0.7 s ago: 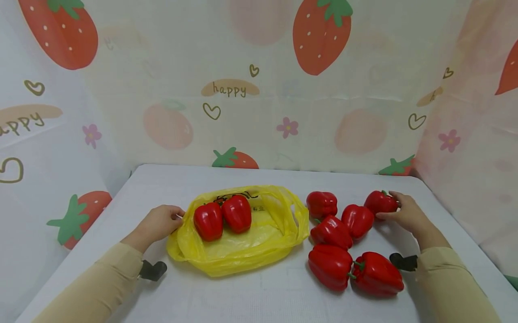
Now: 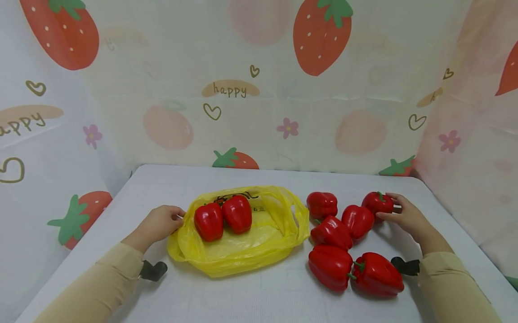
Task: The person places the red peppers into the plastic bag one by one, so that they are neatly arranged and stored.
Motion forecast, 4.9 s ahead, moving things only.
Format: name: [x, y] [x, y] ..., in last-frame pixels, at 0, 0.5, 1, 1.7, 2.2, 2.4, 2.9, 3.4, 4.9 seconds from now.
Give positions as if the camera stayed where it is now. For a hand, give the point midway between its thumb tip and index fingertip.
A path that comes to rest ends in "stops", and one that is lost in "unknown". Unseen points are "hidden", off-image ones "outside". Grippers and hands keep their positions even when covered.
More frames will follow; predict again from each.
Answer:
red bell pepper: [377, 205] [376, 205] [377, 204] [383, 190] [362, 181] [353, 178] [322, 176] [290, 183] [263, 205]
right hand: [369, 200] [368, 202] [369, 202] [375, 185] [355, 175] [347, 173] [319, 171] [288, 177] [261, 197]

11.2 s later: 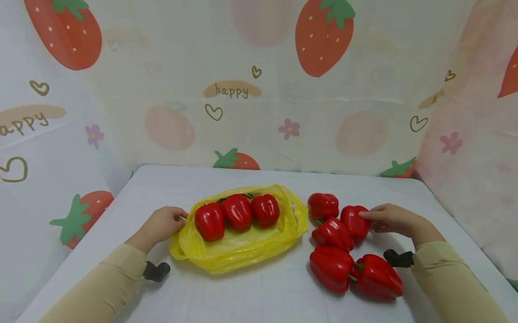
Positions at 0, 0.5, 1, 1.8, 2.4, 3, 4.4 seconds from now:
red bell pepper: [355, 223] [354, 223] [354, 224] [361, 207] [328, 194] [282, 200] [225, 240]
right hand: [350, 213] [348, 211] [345, 212] [352, 196] [321, 184] [277, 188] [226, 227]

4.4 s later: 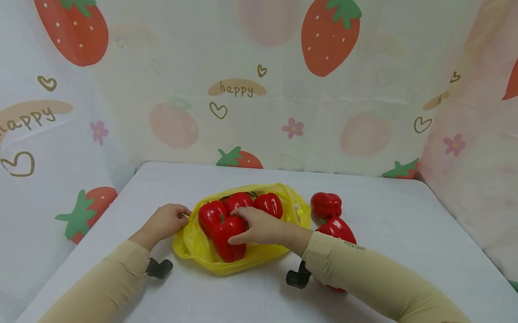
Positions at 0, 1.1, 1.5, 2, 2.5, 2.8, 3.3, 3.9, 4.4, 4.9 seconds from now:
red bell pepper: [229, 238] [227, 258] [227, 257] stops
right hand: [230, 225] [229, 244] [230, 242] [237, 231] [247, 226] [264, 217] [298, 201] [332, 203] [353, 229] [361, 255]

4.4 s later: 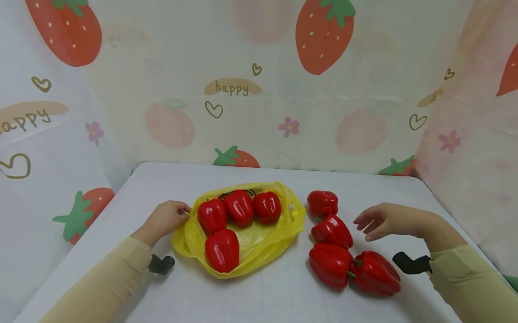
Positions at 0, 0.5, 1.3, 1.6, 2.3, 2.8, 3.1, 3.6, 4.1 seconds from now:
red bell pepper: [376, 274] [376, 274] [376, 277] [375, 276] [375, 273] [375, 271] [375, 265] [381, 295] [381, 295]
right hand: [349, 227] [356, 252] [356, 260] [356, 257] [356, 253] [357, 253] [356, 246] [352, 238] [358, 243]

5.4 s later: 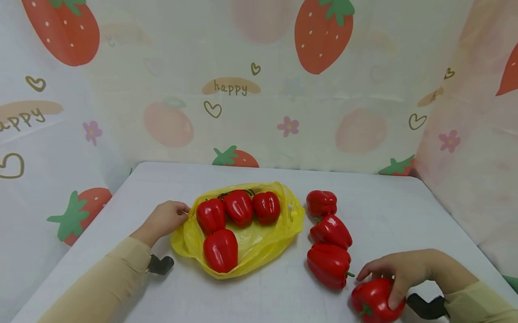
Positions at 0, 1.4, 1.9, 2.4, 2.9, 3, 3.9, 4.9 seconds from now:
red bell pepper: [378, 301] [380, 265] [379, 242] [384, 245] [384, 248] [384, 247] [385, 253] [382, 236]
right hand: [361, 281] [368, 245] [370, 227] [381, 233] [374, 229] [373, 230] [367, 234] [368, 221]

